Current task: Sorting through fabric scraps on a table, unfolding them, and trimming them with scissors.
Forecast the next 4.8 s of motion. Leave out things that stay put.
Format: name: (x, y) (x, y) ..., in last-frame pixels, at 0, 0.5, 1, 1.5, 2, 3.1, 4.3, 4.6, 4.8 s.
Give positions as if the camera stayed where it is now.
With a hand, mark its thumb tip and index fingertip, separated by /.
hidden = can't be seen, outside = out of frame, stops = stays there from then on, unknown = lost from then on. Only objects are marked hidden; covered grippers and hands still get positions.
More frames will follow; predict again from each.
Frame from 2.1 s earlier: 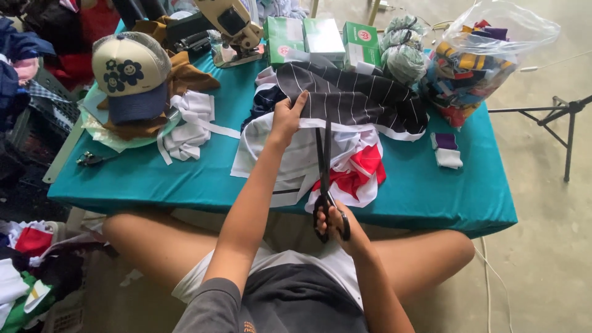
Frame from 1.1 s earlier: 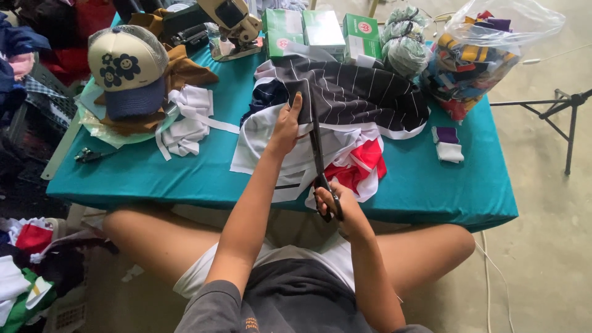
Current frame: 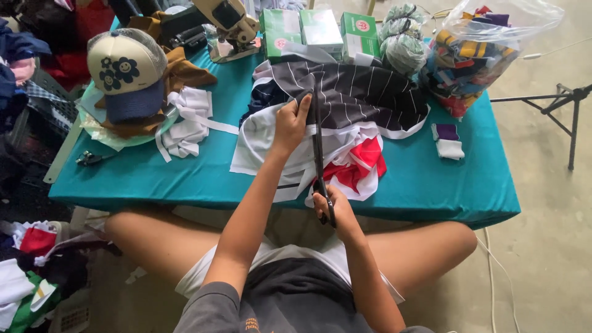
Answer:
large black scissors: (320, 168) (319, 168) (320, 169) (321, 170) (321, 170) (322, 170) (323, 170) (325, 171) (330, 183)
left hand: (306, 98)/(306, 117) (301, 95)/(306, 116) (297, 92)/(306, 112) (295, 94)/(304, 113) (296, 92)/(306, 110) (296, 93)/(305, 110) (299, 94)/(308, 108) (299, 92)/(309, 107) (294, 88)/(301, 104)
right hand: (312, 193)/(313, 197) (313, 195)/(312, 199) (314, 197)/(314, 201) (313, 196)/(313, 201) (312, 196)/(315, 202) (312, 196)/(320, 203) (311, 196)/(321, 205) (316, 199)/(325, 207) (334, 216)/(333, 223)

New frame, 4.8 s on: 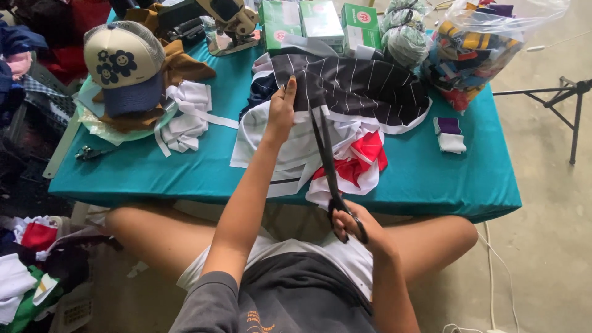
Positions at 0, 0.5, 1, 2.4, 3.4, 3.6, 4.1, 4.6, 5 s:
large black scissors: (330, 178) (345, 183) (322, 185) (319, 161) stops
left hand: (294, 81)/(301, 98) (314, 91)/(313, 101) (304, 94)/(310, 101) (294, 101)/(299, 126) (294, 93)/(302, 104) (294, 94)/(301, 110) stops
right hand: (334, 211)/(334, 218) (344, 216)/(336, 217) (322, 220)/(320, 223) (311, 186)/(312, 195) (314, 185)/(313, 193) (313, 186)/(313, 193) (312, 186)/(313, 195) stops

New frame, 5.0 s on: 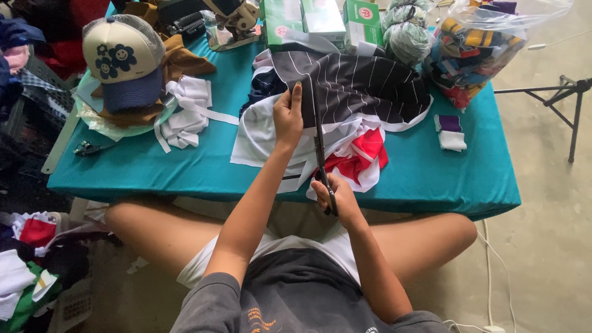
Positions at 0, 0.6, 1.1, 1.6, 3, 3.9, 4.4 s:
large black scissors: (320, 155) (321, 156) (320, 156) (321, 157) (352, 170) (349, 169) (346, 170)
left hand: (296, 87)/(304, 106) (298, 87)/(305, 107) (296, 87)/(303, 107) (296, 87)/(303, 108) (286, 91)/(290, 90) (310, 111)/(313, 121) (304, 79)/(307, 90)
right hand: (311, 180)/(317, 189) (310, 181)/(317, 191) (310, 181)/(317, 190) (309, 180)/(317, 191) (358, 202)/(351, 208) (353, 200)/(344, 205) (349, 204)/(341, 208)

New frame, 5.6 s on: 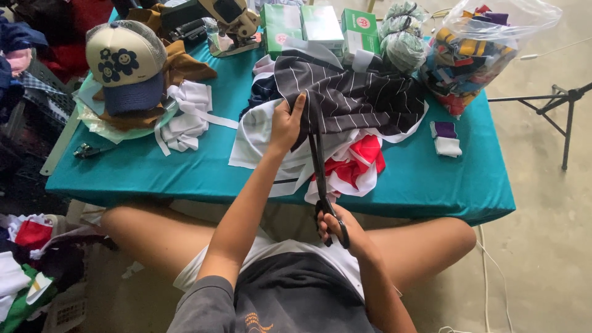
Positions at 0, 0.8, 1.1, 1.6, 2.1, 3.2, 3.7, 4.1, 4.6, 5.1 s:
large black scissors: (320, 179) (319, 167) (318, 166) (319, 166) (319, 166) (320, 167) (320, 171) (342, 196) (348, 193) (322, 190)
left hand: (304, 96)/(304, 117) (303, 101)/(308, 121) (303, 101)/(307, 123) (303, 100)/(307, 121) (302, 100)/(306, 121) (300, 100)/(307, 119) (299, 103)/(307, 120) (297, 100)/(305, 109) (296, 111)/(300, 120) (300, 109)/(303, 122)
right hand: (322, 213)/(317, 217) (314, 193)/(312, 197) (312, 192)/(313, 200) (313, 190)/(316, 202) (313, 191)/(318, 201) (312, 190)/(319, 200) (314, 195)/(316, 205) (354, 223)/(341, 232) (359, 223)/(343, 229) (331, 223)/(324, 232)

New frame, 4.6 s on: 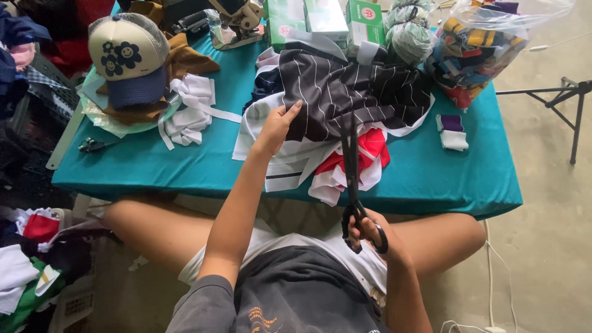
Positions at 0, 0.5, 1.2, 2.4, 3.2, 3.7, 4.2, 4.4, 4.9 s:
large black scissors: (352, 187) (325, 184) (323, 169) (322, 158) (321, 159) (321, 160) (325, 178) (340, 185) (343, 141)
left hand: (300, 104)/(303, 113) (304, 102)/(307, 116) (303, 109)/(310, 123) (301, 112)/(311, 116) (300, 111)/(311, 116) (301, 112)/(311, 116) (291, 108)/(300, 111) (289, 104)/(296, 101) (305, 94)/(301, 105)
right hand: (363, 217)/(347, 223) (335, 217)/(327, 226) (319, 196)/(317, 204) (318, 181)/(320, 191) (316, 180)/(320, 192) (315, 179)/(320, 192) (336, 201)/(331, 215) (352, 209)/(342, 221) (347, 171)/(341, 176)

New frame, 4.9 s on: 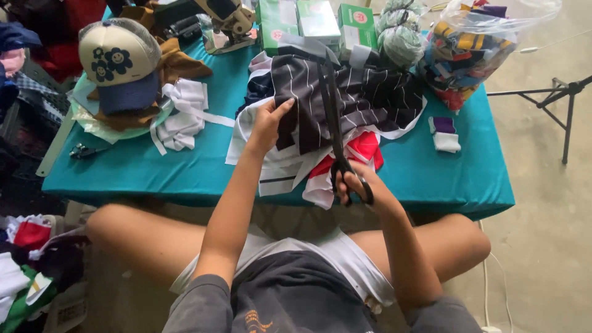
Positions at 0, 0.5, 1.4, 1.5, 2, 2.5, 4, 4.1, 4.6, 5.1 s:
large black scissors: (337, 143) (329, 144) (344, 132) (345, 132) (330, 151) (325, 155) (325, 147) (325, 147) (323, 146) (320, 146)
left hand: (299, 96)/(294, 108) (295, 94)/(293, 101) (297, 84)/(301, 92) (294, 82)/(297, 90) (289, 83)/(294, 91) (289, 72)/(297, 84) (298, 95)/(304, 102) (304, 90)/(310, 99) (301, 97)/(303, 105) (283, 83)/(289, 93)
right hand: (342, 173)/(336, 179) (335, 162)/(330, 173) (352, 165)/(343, 169) (353, 164)/(343, 170) (341, 178)/(334, 189) (334, 182)/(330, 193) (326, 171)/(323, 179) (326, 170)/(324, 179) (324, 170)/(322, 177) (319, 171)/(318, 177)

